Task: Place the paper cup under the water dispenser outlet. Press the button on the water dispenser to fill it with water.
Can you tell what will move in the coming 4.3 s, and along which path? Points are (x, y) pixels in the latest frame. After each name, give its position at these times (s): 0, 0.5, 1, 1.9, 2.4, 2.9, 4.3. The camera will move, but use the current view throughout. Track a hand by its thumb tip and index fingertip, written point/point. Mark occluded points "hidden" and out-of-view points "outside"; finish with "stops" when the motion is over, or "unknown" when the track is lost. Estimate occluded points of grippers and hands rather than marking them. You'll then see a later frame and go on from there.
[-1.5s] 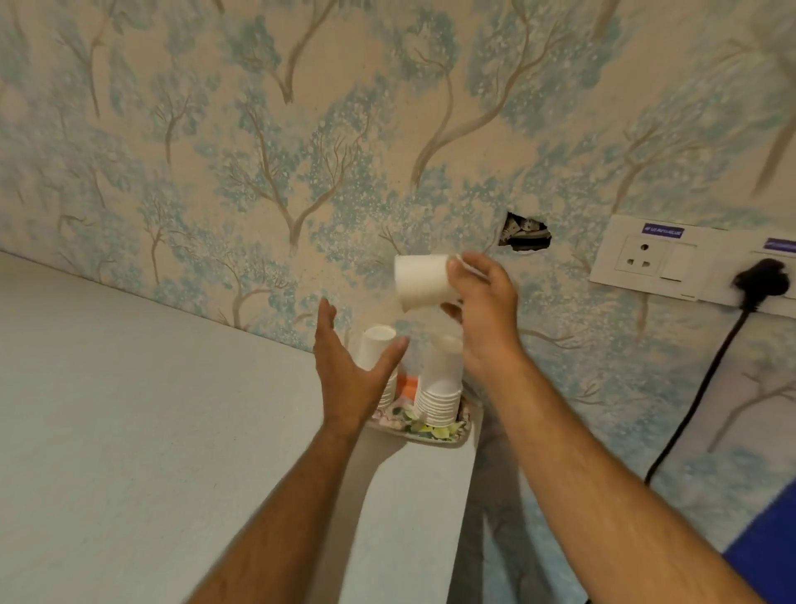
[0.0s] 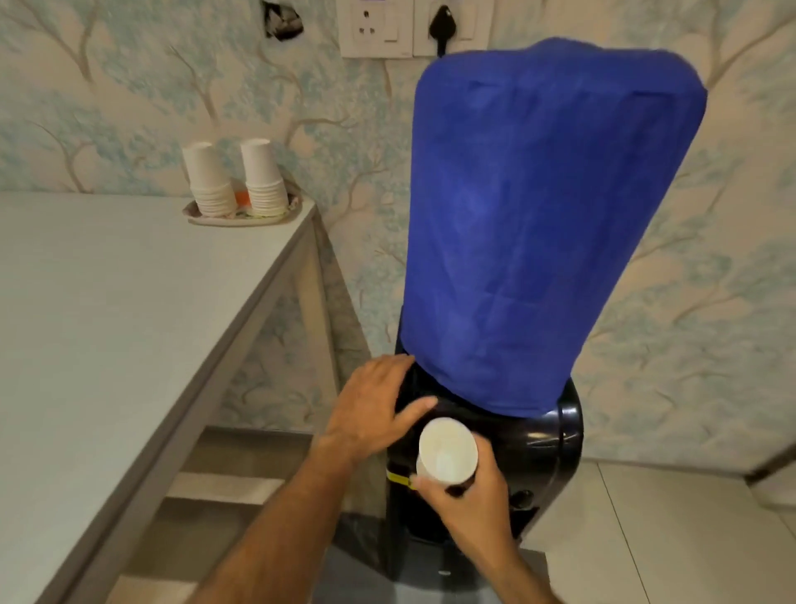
white paper cup: (446, 453) (484, 549) (464, 533) (455, 522) stops
left hand: (435, 396)/(412, 354) (470, 423)/(433, 379) stops
right hand: (410, 488)/(449, 436) (455, 567)/(488, 539) (441, 548)/(470, 527) (480, 519)/(474, 542) (476, 493)/(474, 520) stops

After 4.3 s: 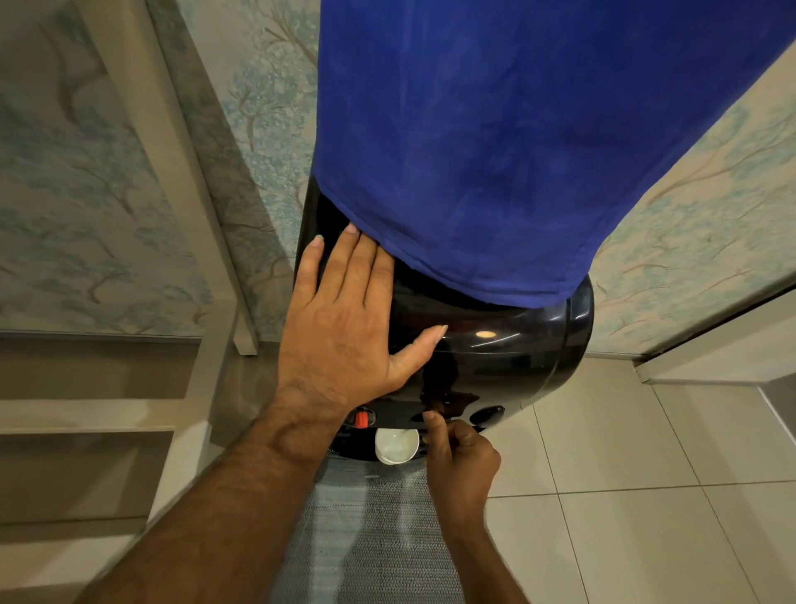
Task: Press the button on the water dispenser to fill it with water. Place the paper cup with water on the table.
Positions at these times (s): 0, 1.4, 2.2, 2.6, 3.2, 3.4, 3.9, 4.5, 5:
white paper cup: (397, 446) (397, 446) (397, 446) (397, 446) (397, 446) (397, 446) (395, 447) (403, 467) (438, 479)
left hand: (431, 314)/(369, 240) (430, 313)/(368, 240) (429, 314)/(367, 241) (429, 314)/(367, 241) (428, 313)/(368, 240) (430, 314)/(368, 240) (430, 313)/(369, 241) (432, 315)/(373, 242) (442, 323)/(390, 219)
right hand: (426, 414)/(433, 452) (428, 413)/(433, 450) (430, 415)/(432, 451) (431, 415)/(432, 451) (432, 432)/(432, 458) (398, 460)/(439, 429) (363, 459)/(399, 428) (372, 486)/(408, 446) (358, 544)/(416, 445)

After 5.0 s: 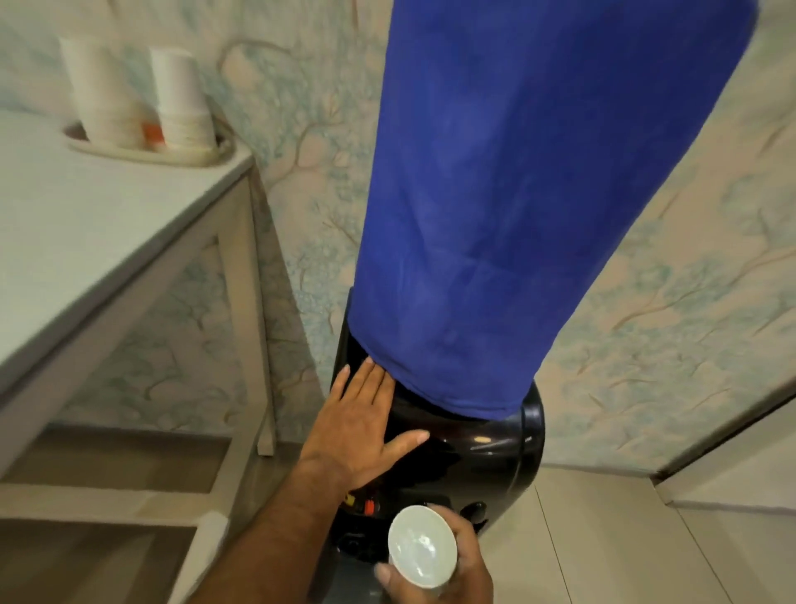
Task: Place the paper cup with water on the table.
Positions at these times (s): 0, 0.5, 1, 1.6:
white paper cup: (422, 549) (329, 369) outside outside
left hand: (425, 429)/(395, 357) (278, 301)/(226, 216) outside outside
right hand: outside/(408, 525) (266, 417)/(333, 337) outside/(25, 134) outside

